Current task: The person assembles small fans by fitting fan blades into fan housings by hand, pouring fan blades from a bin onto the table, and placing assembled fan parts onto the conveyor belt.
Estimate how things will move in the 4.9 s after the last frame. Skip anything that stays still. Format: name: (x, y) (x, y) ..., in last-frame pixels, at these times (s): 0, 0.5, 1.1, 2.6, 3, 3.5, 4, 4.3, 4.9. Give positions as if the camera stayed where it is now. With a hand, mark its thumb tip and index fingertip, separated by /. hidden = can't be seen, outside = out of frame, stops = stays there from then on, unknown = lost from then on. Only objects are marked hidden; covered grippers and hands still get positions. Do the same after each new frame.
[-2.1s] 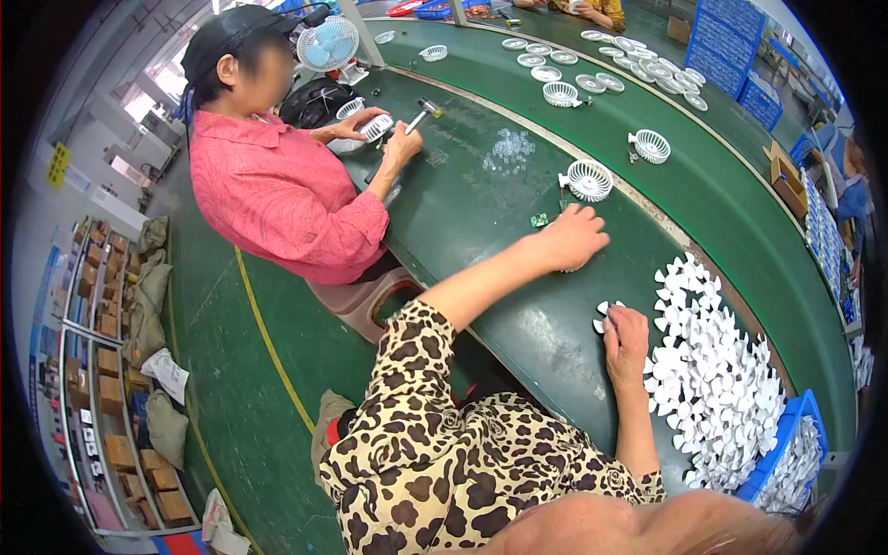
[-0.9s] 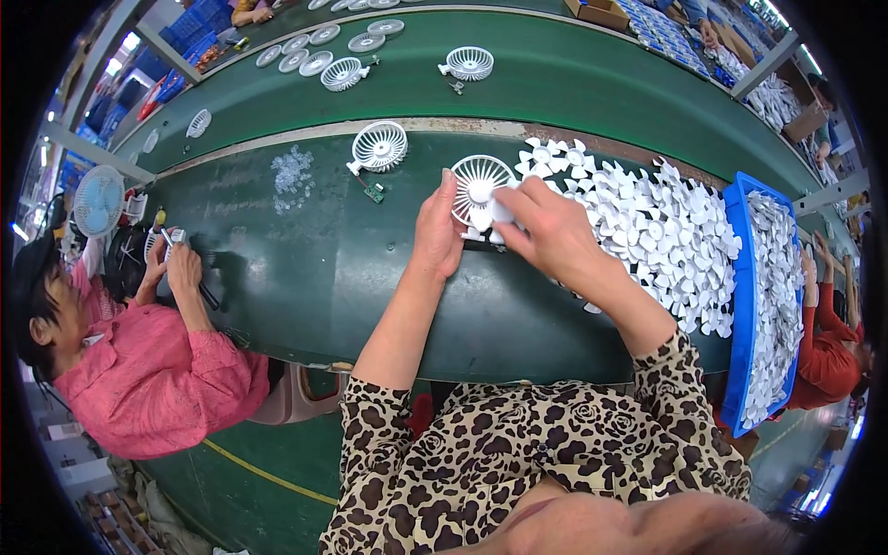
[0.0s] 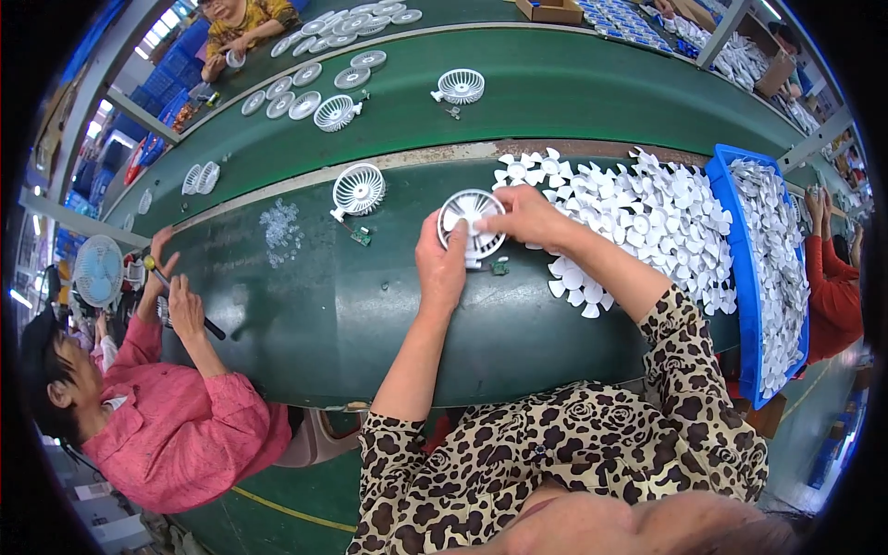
white fan housing: (472, 223) (494, 239) (575, 112) (653, 123) stops
white fan housing: (461, 86) (461, 86) (461, 86) (507, 179) (471, 248) (461, 226) (467, 233) (473, 235) (479, 242)
white fan housing: (334, 112) (334, 112) (334, 112) (406, 209) (388, 258) stops
white fan blade: (472, 223) (494, 239) (575, 112) (653, 121) stops
white fan blade: hidden hidden hidden hidden hidden (583, 220) (508, 318) stops
left hand: (459, 223)/(451, 214) (490, 234)/(486, 219) (465, 222)/(459, 210) (421, 225)/(438, 203) (443, 226)/(448, 209) (441, 205)/(445, 204) (464, 217)/(465, 217) (469, 217)/(468, 219) (472, 225)/(472, 226)
right hand: (478, 228)/(484, 223) (502, 239)/(503, 229) (574, 137)/(566, 148) (486, 346)/(481, 338) (582, 244)/(583, 207) (584, 235)/(583, 205) (524, 324)/(510, 302) stops

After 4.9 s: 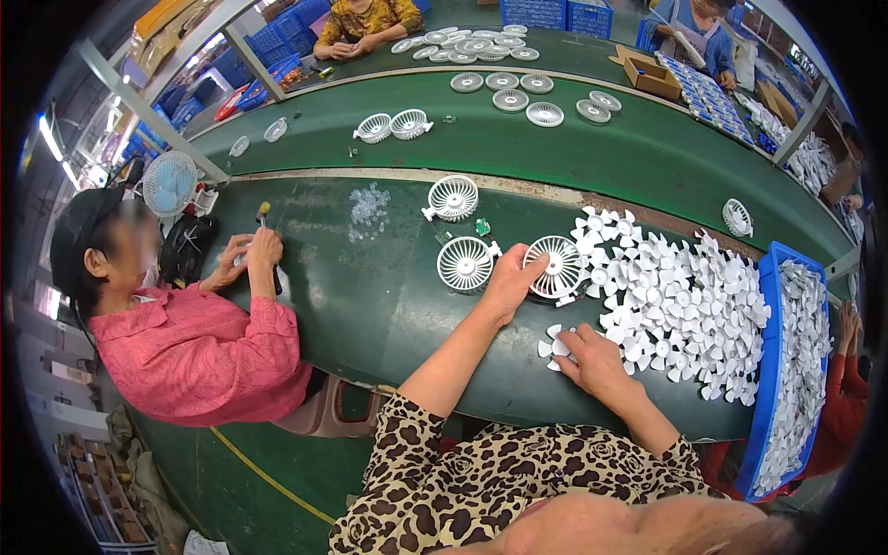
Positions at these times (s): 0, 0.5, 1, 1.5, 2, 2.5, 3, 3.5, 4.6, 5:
white fan housing: (554, 266) (576, 257) (562, 264) (628, 179) (771, 222) stops
white fan housing: (409, 123) (409, 123) (409, 123) (409, 123) (409, 123) (494, 119) (512, 200) (514, 212) (538, 250) (555, 244)
white fan housing: (375, 128) (375, 128) (375, 128) (375, 128) (375, 128) (447, 124) (438, 192) (437, 200) stops
white fan blade: (556, 347) (575, 263) (562, 265) (621, 178) (662, 164) stops
white fan blade: hidden hidden hidden hidden hidden hidden hidden hidden (595, 224) (561, 317)
left hand: (546, 256)/(545, 258) (545, 242)/(557, 255) (557, 267)/(556, 255) (535, 241)/(524, 221) (473, 157)/(458, 143) (455, 134)/(453, 132) (448, 210)/(442, 203) (486, 202)/(491, 198) (537, 252)/(539, 243) (543, 257)/(543, 243)
right hand: (560, 361)/(561, 338) (577, 285)/(581, 261) (564, 284)/(573, 257) (625, 194)/(622, 198) (521, 357)/(520, 347) (523, 365)/(520, 356) (520, 353)/(518, 345) (600, 237)/(586, 229) (611, 225)/(607, 211) (565, 333)/(561, 314)

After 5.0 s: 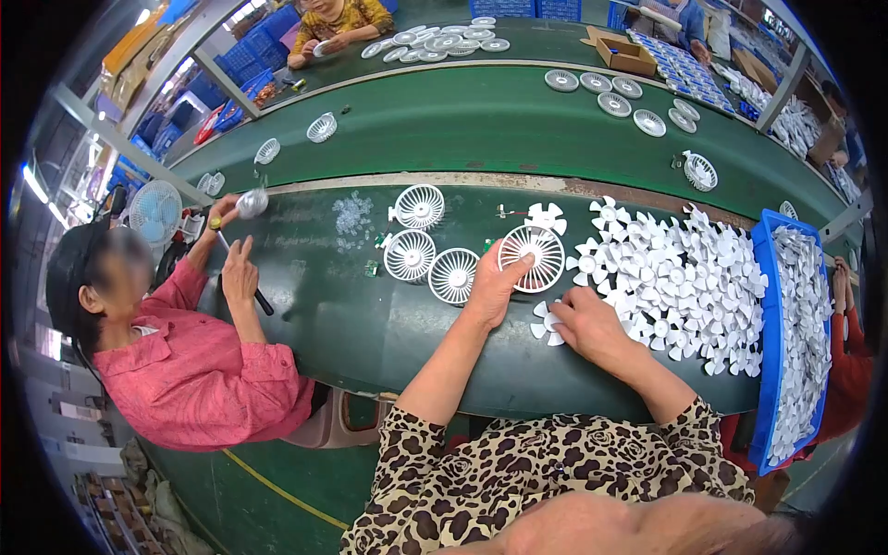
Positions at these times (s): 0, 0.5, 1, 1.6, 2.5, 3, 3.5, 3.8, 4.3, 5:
white fan housing: (531, 258) (552, 260) (574, 257) (555, 269) (634, 160) stops
white fan housing: (419, 207) (419, 207) (419, 207) (419, 207) (417, 208) (504, 230) (553, 263) (545, 262) (569, 201) (602, 172)
white fan blade: (549, 322) (551, 323) (584, 245) (556, 266) (634, 159) stops
white fan blade: (545, 218) (545, 218) (545, 218) (545, 218) (544, 220) (573, 258) (556, 264) (544, 258) (569, 200) (602, 171)
left hand: (531, 255)/(530, 240) (530, 254)/(536, 249) (537, 261)/(543, 257) (544, 270)/(538, 260) (396, 197)/(397, 189) (478, 212)/(493, 214) (546, 258)/(550, 256) (539, 257)/(537, 243) (527, 245)/(516, 226) (528, 268)/(523, 254)
right hand: (561, 328)/(554, 309) (547, 344)/(544, 321) (546, 285)/(547, 262) (550, 285)/(560, 277) (545, 231)/(550, 216) (568, 269)/(573, 241) (556, 280)/(558, 258) (556, 265)/(567, 235) (574, 205)/(576, 211) (567, 267)/(565, 255)

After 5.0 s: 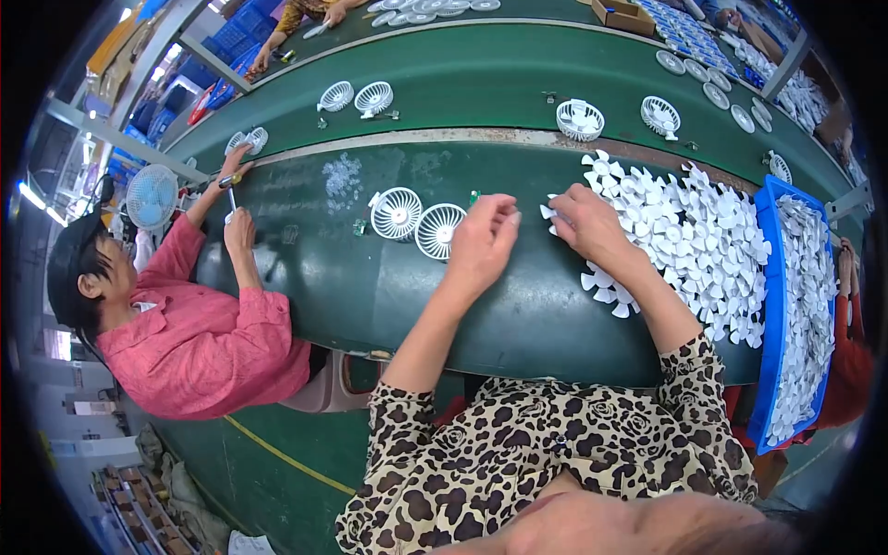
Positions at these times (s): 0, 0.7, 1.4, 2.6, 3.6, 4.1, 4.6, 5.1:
white fan housing: (441, 232) (485, 239) (508, 201) (600, 103) (652, 88) stops
white fan housing: (373, 97) (373, 97) (373, 97) (373, 97) (487, 182) (498, 201) (471, 182) (512, 191)
white fan housing: (336, 96) (336, 96) (336, 96) (336, 96) (452, 155) stops
white fan blade: (558, 214) (544, 275) (507, 208) (600, 103) (649, 86) (649, 86) (649, 86) hidden
white fan blade: hidden hidden hidden hidden (601, 132) (524, 277) (511, 282) (519, 219)
left hand: (516, 218)/(511, 205) (462, 225)/(457, 227) (482, 192)/(507, 198) (460, 125)/(443, 112) (459, 176)/(451, 170) (484, 191)/(493, 192) (481, 190)/(485, 184) (487, 188)/(509, 194)
right hand: (559, 219)/(557, 207) (546, 280)/(546, 268) (529, 239)/(531, 214) (605, 109)/(619, 118) (583, 151)/(583, 140) (549, 285)/(543, 262) (535, 310)/(534, 293) (534, 265)/(534, 236)

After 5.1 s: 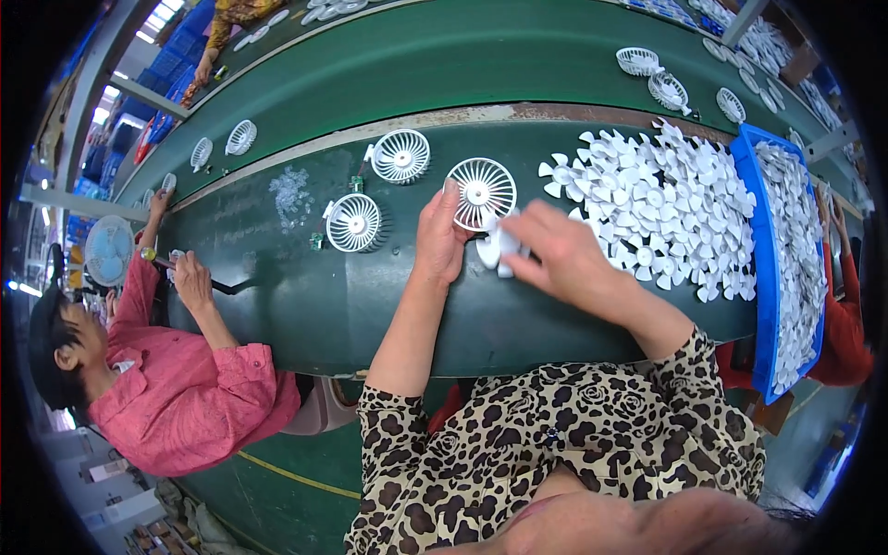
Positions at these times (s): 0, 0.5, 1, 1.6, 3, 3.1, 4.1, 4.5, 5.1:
white fan housing: (479, 193) (475, 197) (509, 142) (728, 117) stops
white fan housing: (401, 155) (401, 155) (401, 155) (466, 199) (491, 196) (490, 194) (477, 204) (611, 59) (611, 59)
white fan blade: (499, 246) (466, 185) (522, 139) (590, 92) stops
white fan blade: hidden hidden hidden (545, 167) (487, 197) (486, 195) (477, 201) (610, 58) (610, 58)
left hand: (446, 182)/(471, 184) (474, 196)/(472, 188) (447, 183)/(421, 166) (449, 191)/(438, 188) (485, 182)/(495, 185) (486, 185)/(494, 186) (480, 198)/(474, 191) (460, 187)/(460, 179) (473, 165)/(463, 143)
right hand: (511, 259)/(506, 228) (501, 209)/(495, 173) (514, 150)/(520, 151) (550, 179)/(546, 176) (506, 209)/(500, 182) (504, 209)/(498, 183) (490, 205)/(493, 195) (548, 157)/(550, 143) (516, 305)/(506, 286)

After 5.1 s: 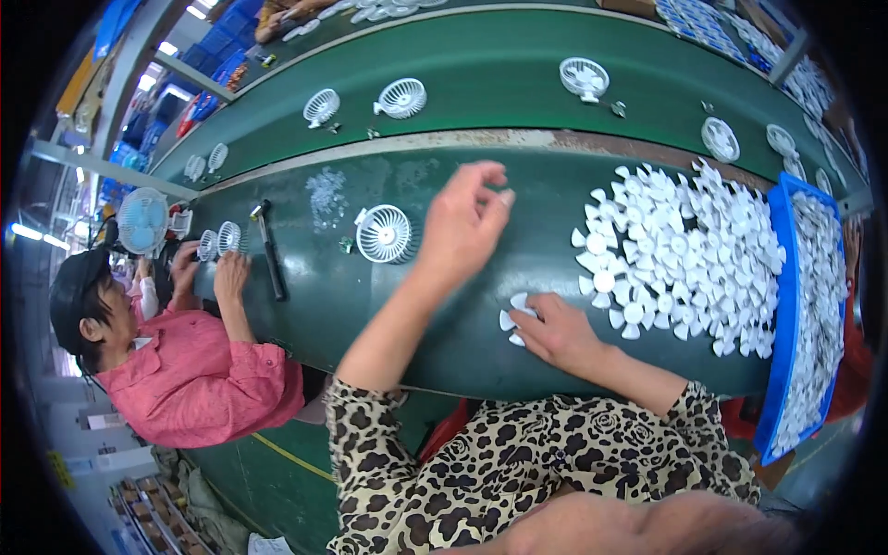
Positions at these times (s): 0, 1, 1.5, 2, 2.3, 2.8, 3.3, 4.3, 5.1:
white fan housing: (402, 99) (409, 107) (481, 209) (496, 221) (517, 228) (514, 240) (554, 127) (546, 69) (546, 69)
white fan housing: (322, 107) (392, 149) (424, 170) (417, 171) (417, 171) (417, 171) (417, 171) (499, 217) (516, 226)
white fan blade: (520, 319) (519, 309) (526, 332) (525, 357) (512, 259) (508, 243) (555, 130) (545, 67) (545, 67)
white fan blade: hidden hidden hidden hidden hidden hidden hidden (563, 235) (522, 220)
left hand: (497, 195)/(489, 171) (390, 98)/(388, 98) (452, 190)/(447, 181) (482, 204)/(494, 203) (487, 206)/(513, 210) (518, 228)/(516, 217) (464, 204)/(438, 177) (478, 204)/(482, 206) (520, 221)/(514, 211)
right hand: (526, 336)/(519, 317) (515, 349)/(508, 327) (520, 333)/(514, 314) (537, 350)/(531, 324) (537, 262)/(539, 235) (532, 239)/(537, 209) (580, 162)/(586, 145) (563, 252)/(565, 224) (545, 229)/(542, 191)

